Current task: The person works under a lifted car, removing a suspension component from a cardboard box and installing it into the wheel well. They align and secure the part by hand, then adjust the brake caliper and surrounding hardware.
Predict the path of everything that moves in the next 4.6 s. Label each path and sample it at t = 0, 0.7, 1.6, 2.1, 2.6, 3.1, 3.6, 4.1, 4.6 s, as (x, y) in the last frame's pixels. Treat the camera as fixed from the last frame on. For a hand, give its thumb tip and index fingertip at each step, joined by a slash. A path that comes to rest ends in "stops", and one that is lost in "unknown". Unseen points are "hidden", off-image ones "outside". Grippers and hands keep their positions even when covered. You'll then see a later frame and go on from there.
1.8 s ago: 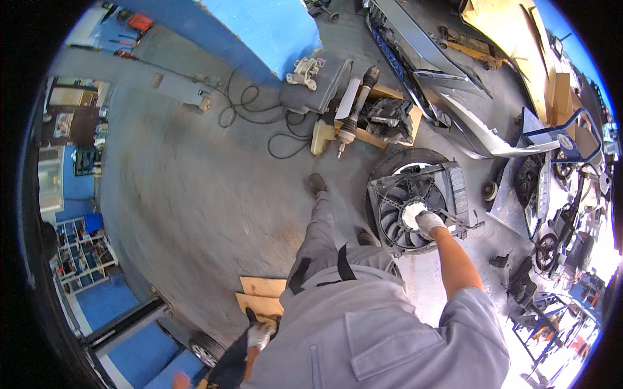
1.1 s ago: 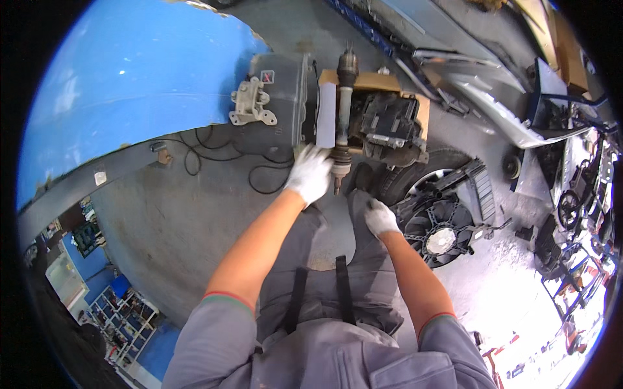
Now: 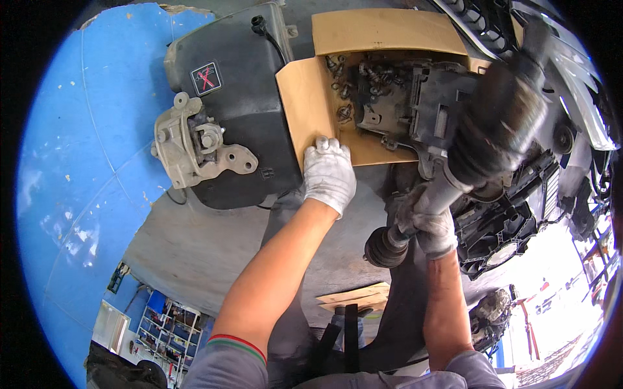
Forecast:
CV axle shaft with rubber boots: (443, 190) (459, 189) (453, 180) (457, 185) (454, 187) (450, 185) (449, 187) (449, 183) (463, 195)
left hand: (344, 165)/(339, 156) (363, 97)/(362, 94) (379, 96)/(377, 96) (372, 100)/(373, 99) (373, 99)/(372, 97) (371, 100)/(371, 97) (367, 98)/(359, 93) (352, 78)/(351, 72) (335, 60)/(332, 65)
right hand: (411, 217)/(411, 199) (426, 212)/(424, 197) (421, 206)/(422, 184) (428, 209)/(428, 189) (427, 209)/(429, 187) (425, 207)/(425, 187) (426, 208)/(427, 186) (427, 205)/(426, 185) (432, 211)/(434, 196)

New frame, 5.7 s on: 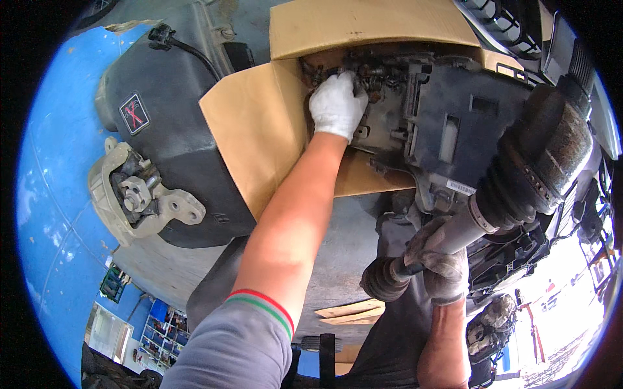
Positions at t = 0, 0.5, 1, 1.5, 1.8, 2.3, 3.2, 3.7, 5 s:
CV axle shaft with rubber boots: (461, 229) (468, 221) (472, 221) (486, 225) (478, 231) (478, 229) (479, 214) (476, 220) (469, 212)
left hand: (358, 93)/(350, 83) (360, 107)/(355, 96) (401, 78)/(396, 80) (370, 89)/(378, 90) (403, 77)/(401, 81) (377, 80)/(376, 81) (378, 102)/(371, 100) (329, 90)/(327, 87) (391, 80)/(386, 89)
right hand: (427, 264)/(426, 232) (431, 254)/(431, 224) (430, 259)/(430, 223) (433, 256)/(434, 226) (433, 249)/(433, 231) (425, 262)/(430, 230) (441, 250)/(439, 218) (438, 257)/(440, 221) (430, 253)/(430, 217)

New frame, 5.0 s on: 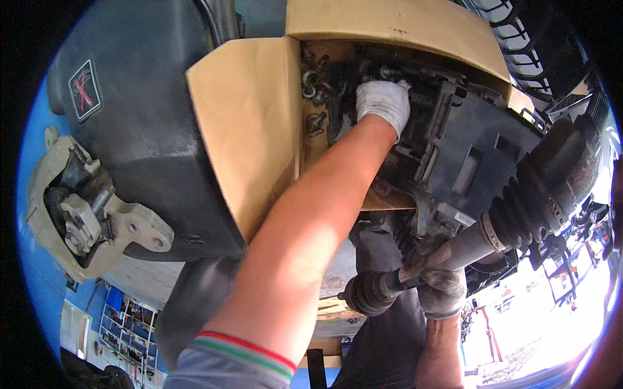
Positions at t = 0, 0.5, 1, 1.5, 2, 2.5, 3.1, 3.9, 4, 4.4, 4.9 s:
CV axle shaft with rubber boots: (469, 244) (464, 246) (465, 229) (422, 178) (374, 178) (364, 160) (472, 247) hidden hidden hidden hidden
left hand: (400, 88)/(389, 96) (354, 121)/(352, 116) (355, 144)/(347, 140) (297, 249)/(307, 243) (297, 257)/(301, 239) (305, 255)/(308, 240) (368, 384)/(361, 367) outside outside outside outside
right hand: (430, 283)/(429, 244) (430, 282)/(424, 246) (429, 265)/(426, 239) (368, 183)/(368, 173) (340, 143)/(342, 133) (335, 131)/(344, 118) (366, 361)/(360, 339) outside outside outside outside

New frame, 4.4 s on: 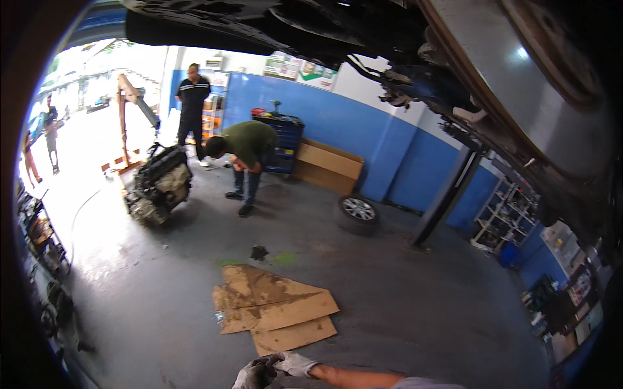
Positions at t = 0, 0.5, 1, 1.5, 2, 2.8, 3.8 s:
left hand: (267, 366)/(273, 365) (277, 327)/(284, 330) (265, 325)/(267, 335) (270, 347)/(273, 356) outside outside (601, 266)/(604, 259)
right hand: (276, 367)/(271, 365) (291, 353)/(293, 356) (258, 320)/(268, 320) (271, 355)/(280, 355) outside outside (590, 301)/(592, 295)

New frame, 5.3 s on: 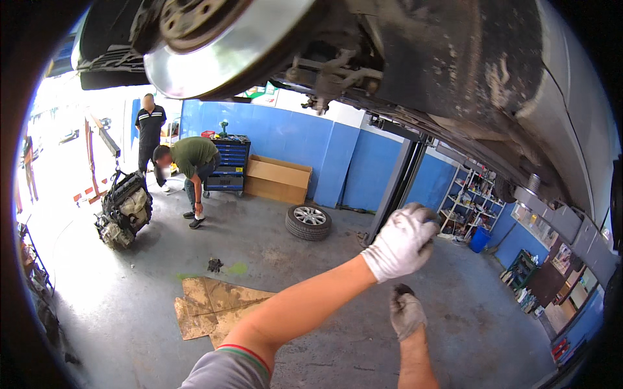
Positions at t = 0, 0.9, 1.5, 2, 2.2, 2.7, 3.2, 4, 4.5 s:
lower control arm: hidden (275, 41) (279, 40) (267, 41) (263, 44) (267, 49) (264, 52) (264, 49) (266, 46)
ball joint with three-hole plate: (209, 92) (209, 92) (209, 92) (209, 92) (209, 92) (211, 93) (212, 96) (248, 106) (234, 83)
brake disc and hub assembly: (219, 29) (219, 29) (219, 29) (219, 29) (205, 37) (173, 60) (193, 79) (182, 54) (182, 53)
left hand: (429, 244)/(436, 228) (268, 184)/(277, 178) (258, 52)/(261, 30) (237, 50)/(255, 22) (235, 55)/(251, 20) (240, 61)/(262, 26) (238, 64)/(256, 32) (245, 61)/(251, 39) (249, 60)/(254, 45)
right hand: (405, 289)/(403, 282) (285, 261)/(293, 262) (226, 203)/(242, 197) (172, 81)/(179, 64) (212, 53)/(211, 44) (209, 34)/(199, 36) (205, 59)/(196, 62) (238, 108)/(214, 87) (230, 86)/(190, 65)

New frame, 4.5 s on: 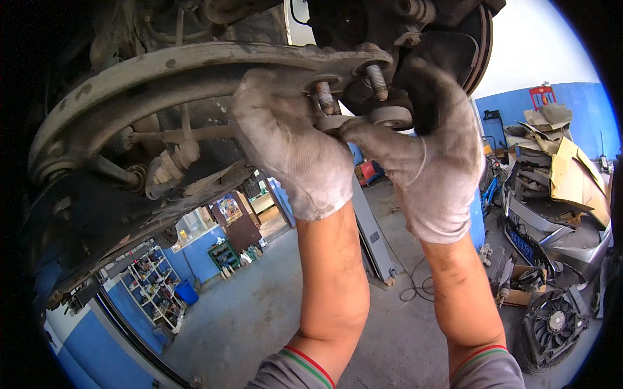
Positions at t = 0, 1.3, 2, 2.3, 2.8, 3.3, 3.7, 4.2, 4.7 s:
lower control arm: (209, 70) (187, 73) (217, 71) (226, 72) (237, 66) (248, 83) (243, 75) (236, 55) (227, 51)
ball joint with three-hole plate: (370, 119) (364, 116) (398, 115) (414, 111) (389, 103) (386, 110) (394, 109) (417, 104) (416, 105)
brake disc and hub assembly: (423, 49) (406, 17) (418, 6) outside outside (392, 10) (430, 41) (437, 50) (439, 38)
left hand: (248, 84)/(267, 60) (263, 93)/(282, 49) (304, 94)/(297, 70) (294, 89)/(303, 77) (284, 108)/(286, 69) (314, 107)/(284, 93) (307, 96)/(283, 77) (282, 112)/(275, 96) (323, 97)/(306, 84)
right hand: (353, 124)/(415, 62) (348, 124)/(356, 54) (390, 124)/(350, 39) (408, 128)/(360, 30) (360, 151)/(330, 37) (335, 94)/(329, 65) (407, 130)/(404, 72) (366, 153)/(350, 132) (363, 149)/(356, 130)

